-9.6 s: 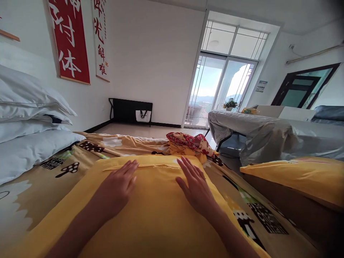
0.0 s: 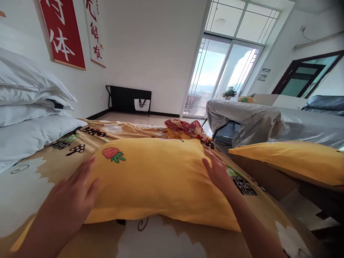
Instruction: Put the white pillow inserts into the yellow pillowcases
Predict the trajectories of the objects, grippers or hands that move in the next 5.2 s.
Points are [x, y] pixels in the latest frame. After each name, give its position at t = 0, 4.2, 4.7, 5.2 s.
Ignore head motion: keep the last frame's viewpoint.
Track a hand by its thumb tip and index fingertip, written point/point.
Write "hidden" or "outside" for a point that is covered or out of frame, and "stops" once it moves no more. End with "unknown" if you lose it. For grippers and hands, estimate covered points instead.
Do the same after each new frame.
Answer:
yellow pillow with carrot print: [150, 181] [151, 164] [152, 165] [150, 168]
left hand: [96, 180]/[94, 158] [109, 139]/[108, 142] [107, 139]/[105, 140] unknown
right hand: [204, 158]/[204, 151] [196, 143]/[197, 146] [196, 144]/[195, 145] [201, 141]/[201, 143]

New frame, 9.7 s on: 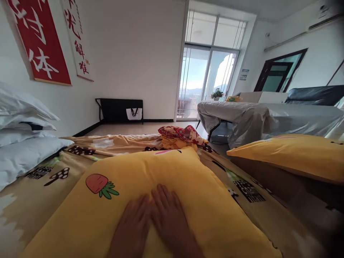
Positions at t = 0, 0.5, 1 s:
right hand: [155, 214]/[153, 193] [219, 232]/[220, 211] [192, 211]/[186, 192]

